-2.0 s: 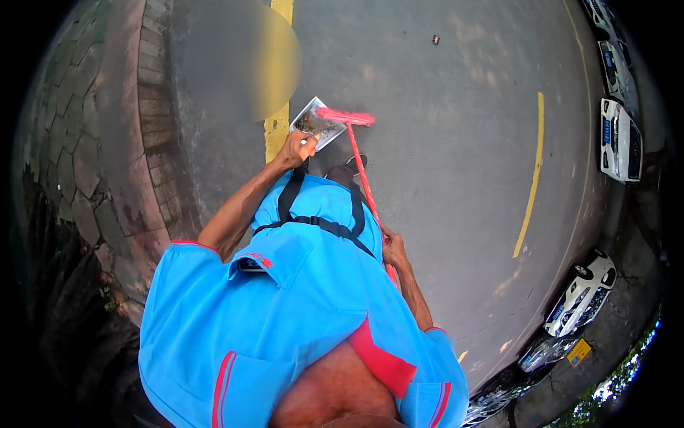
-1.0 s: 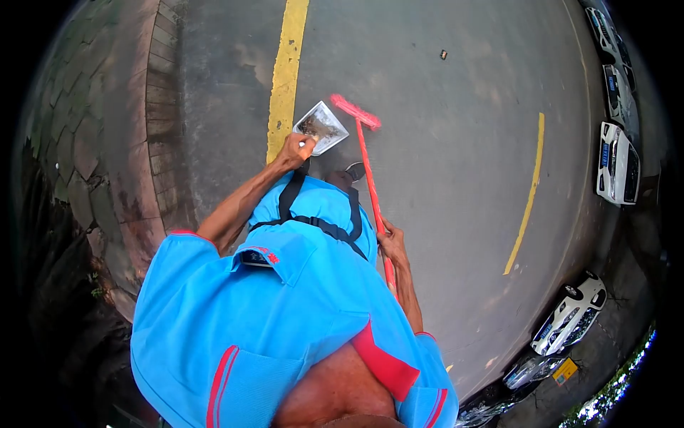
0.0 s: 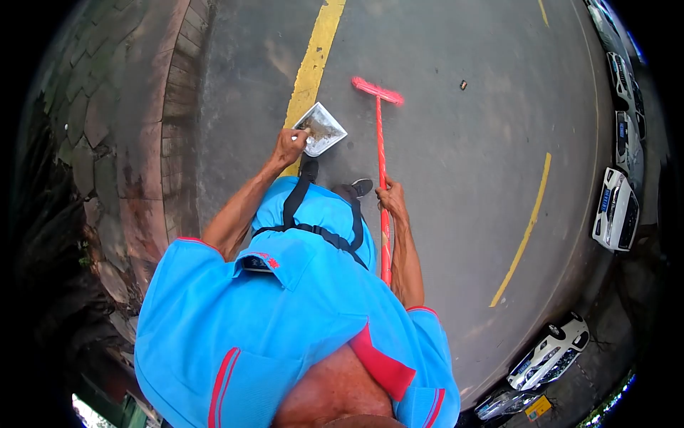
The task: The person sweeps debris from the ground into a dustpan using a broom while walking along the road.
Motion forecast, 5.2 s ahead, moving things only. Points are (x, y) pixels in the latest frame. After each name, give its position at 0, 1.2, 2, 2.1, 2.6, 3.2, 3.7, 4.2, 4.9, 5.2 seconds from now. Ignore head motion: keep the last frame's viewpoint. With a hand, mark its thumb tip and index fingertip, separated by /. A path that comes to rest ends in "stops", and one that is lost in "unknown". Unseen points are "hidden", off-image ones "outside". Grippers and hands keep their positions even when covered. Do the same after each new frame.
red broom: (381, 148) (349, 140) (370, 142) (359, 146) (366, 147) (377, 151) (425, 126) (421, 139) (413, 143) (428, 112)
white dustpan with long handle: (318, 129) (303, 120) (312, 126) (312, 127) (311, 122) (342, 110) (381, 100) (390, 98) (389, 94) (384, 90)
left hand: (306, 131)/(304, 144) (306, 127)/(306, 141) (308, 132)/(309, 145) (308, 133)/(309, 145) (312, 132)/(309, 144) (335, 117)/(329, 130) (357, 103)/(353, 116) (356, 91)/(352, 107) stops
right hand: (378, 189)/(382, 176) (365, 197)/(366, 186) (369, 189)/(371, 179) (364, 203)/(367, 191) (374, 207)/(377, 189) (398, 211)/(396, 192) (420, 160)/(420, 150) (439, 200)/(435, 186) (437, 202)/(432, 187) (440, 164)/(439, 149)

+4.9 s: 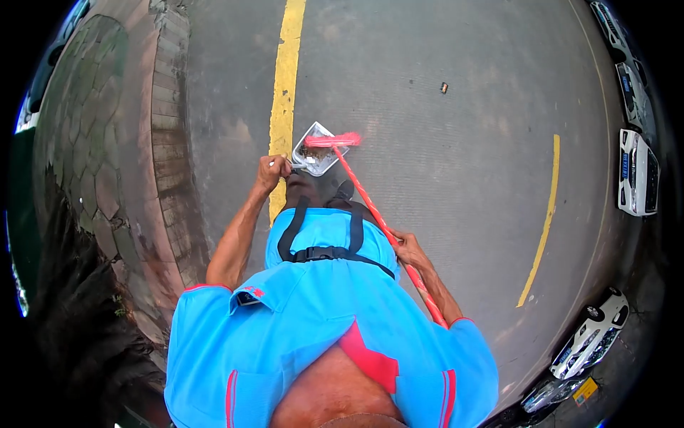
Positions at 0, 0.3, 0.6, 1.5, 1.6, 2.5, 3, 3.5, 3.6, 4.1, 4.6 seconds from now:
red broom: (360, 189) (372, 151) (373, 124) (380, 142) (375, 146) (408, 166) (361, 189) (417, 182) (421, 183) (350, 178) (386, 156)
right hand: (391, 248)/(388, 230) (392, 206)/(393, 188) (375, 151)/(376, 147) (384, 175)/(384, 164) (383, 181)/(383, 172) (406, 206)/(409, 191) (388, 247)/(387, 227) (415, 228)/(420, 216) (416, 221)/(420, 209) (380, 236)/(379, 219) (389, 205)/(394, 187)

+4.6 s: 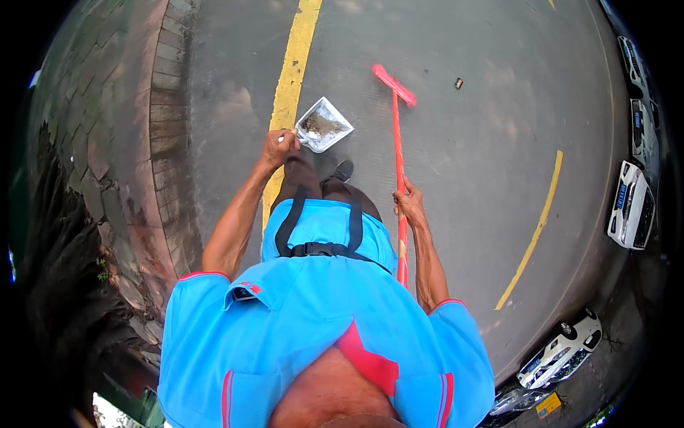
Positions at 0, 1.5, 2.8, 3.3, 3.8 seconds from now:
red broom: (398, 144) (368, 140) (377, 140) (354, 142) (335, 119)
white dustpan with long handle: (323, 125) (317, 126) (322, 123) (314, 122) (282, 85)
left hand: (294, 130)/(296, 146) (293, 133)/(296, 148) (295, 134)/(297, 149) (292, 129)/(291, 145) (264, 96)/(267, 111)
right hand: (395, 195)/(401, 176) (383, 206)/(389, 185) (380, 188)/(382, 170) (371, 206)/(373, 186) (352, 178)/(356, 160)

